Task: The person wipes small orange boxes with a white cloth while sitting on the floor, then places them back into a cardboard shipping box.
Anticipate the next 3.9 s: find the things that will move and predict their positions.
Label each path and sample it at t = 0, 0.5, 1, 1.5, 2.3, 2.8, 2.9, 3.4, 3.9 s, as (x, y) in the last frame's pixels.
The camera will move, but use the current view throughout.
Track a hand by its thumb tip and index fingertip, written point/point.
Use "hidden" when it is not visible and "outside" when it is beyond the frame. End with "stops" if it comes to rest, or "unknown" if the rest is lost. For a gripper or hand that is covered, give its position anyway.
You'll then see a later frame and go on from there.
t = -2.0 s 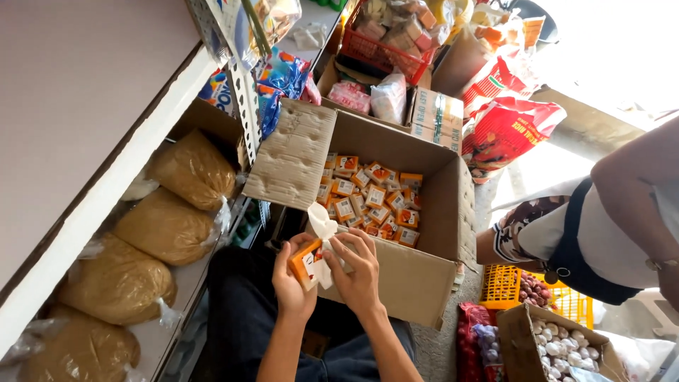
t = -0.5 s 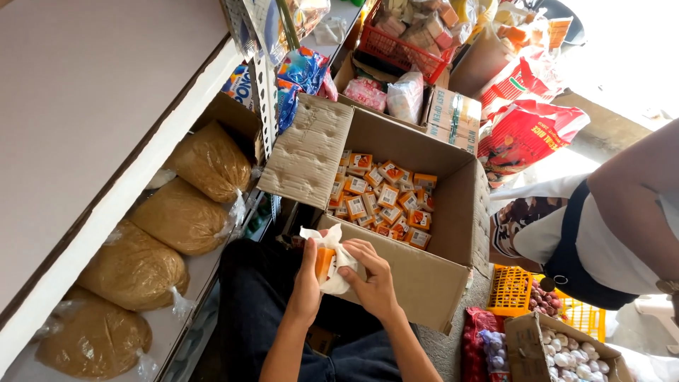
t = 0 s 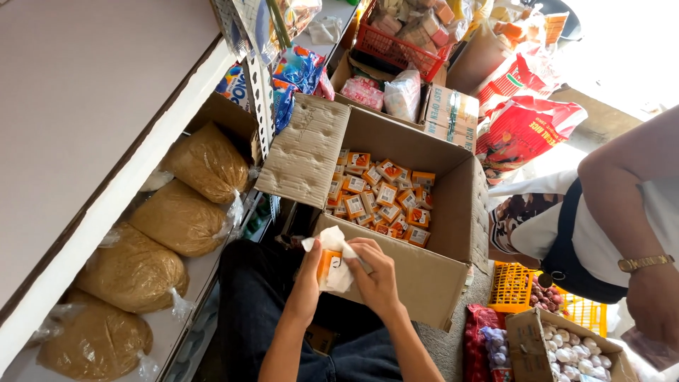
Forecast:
small orange box: (329, 265) (330, 270) (331, 275) (341, 272) (353, 272) (354, 262) (350, 262) (353, 254) (335, 274)
white cloth: (335, 258) (338, 260) (340, 271) (353, 270) (373, 263) (381, 261) (379, 263) (375, 255) (348, 265)
left hand: (313, 246)/(334, 241) (327, 253)/(338, 237) (330, 249)/(354, 246) (338, 251)/(356, 246) (357, 265)/(358, 264) (359, 261)/(358, 253) (355, 258)/(355, 252) (356, 268)/(350, 250) (318, 245)/(354, 249)
right hand: (345, 260)/(342, 247) (345, 265)/(340, 250) (341, 274)/(338, 256) (354, 277)/(353, 258) (377, 284)/(376, 271) (376, 283)/(378, 270) (368, 286)/(372, 279) (351, 290)/(354, 265) (348, 297)/(347, 289)

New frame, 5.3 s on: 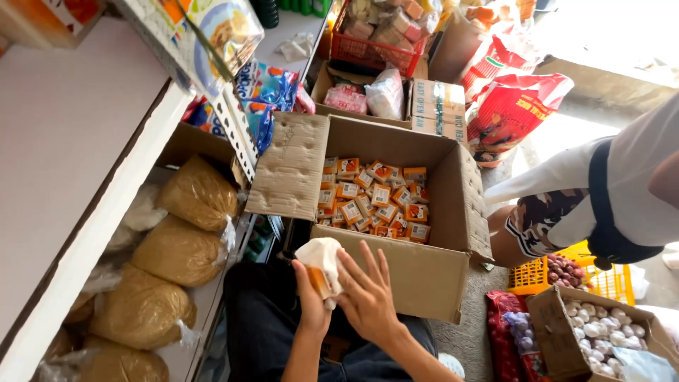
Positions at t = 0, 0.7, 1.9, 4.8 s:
small orange box: (318, 279) (345, 262) (349, 259) hidden
white cloth: (323, 260) (323, 262) (354, 353) (339, 302)
left hand: (293, 267)/(324, 250) (315, 259)/(334, 247) (378, 275)/(348, 233) (289, 298)/(295, 290)
right hand: (331, 293)/(330, 263) (335, 292)/(325, 266) (354, 347)/(363, 356) (343, 304)/(345, 307)

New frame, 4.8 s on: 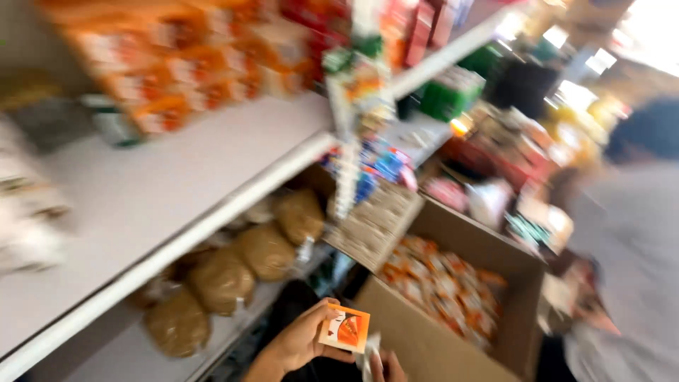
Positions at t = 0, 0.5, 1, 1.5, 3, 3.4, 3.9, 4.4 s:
small orange box: (345, 328) (388, 327) (393, 318) (358, 319) (350, 309) (372, 312) (357, 304) hidden
white cloth: (370, 354) (407, 325) (410, 290) (368, 286) (363, 300) (363, 308) (356, 302) (352, 295)
left hand: (332, 314)/(339, 310) (392, 309)/(413, 302) (394, 298)/(414, 297) (357, 301)/(382, 298) (339, 288)/(362, 292) (352, 289)/(378, 303) (340, 283)/(369, 294) (340, 279)/(370, 288)
right hand: (374, 358)/(374, 363) (397, 355)/(410, 351) (383, 333)/(407, 297) (354, 328)/(366, 293) (339, 344)/(355, 311) (350, 354)/(353, 324) (348, 343)/(348, 315) (348, 341)/(345, 312)

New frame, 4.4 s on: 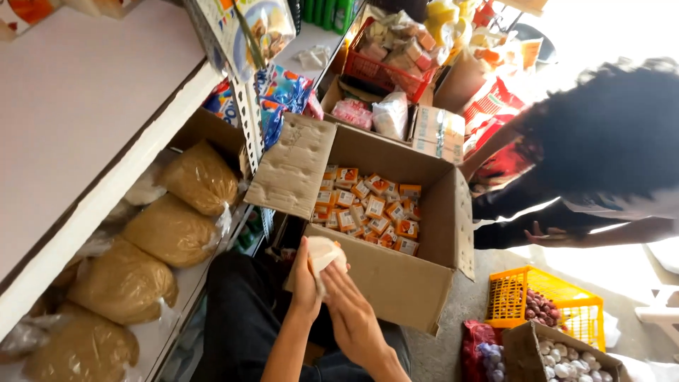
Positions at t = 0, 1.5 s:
white cloth: (324, 256) (338, 260)
left hand: (302, 242)/(334, 243) (317, 253)/(337, 251)
right hand: (329, 303)/(320, 275) (337, 308)/(336, 274)

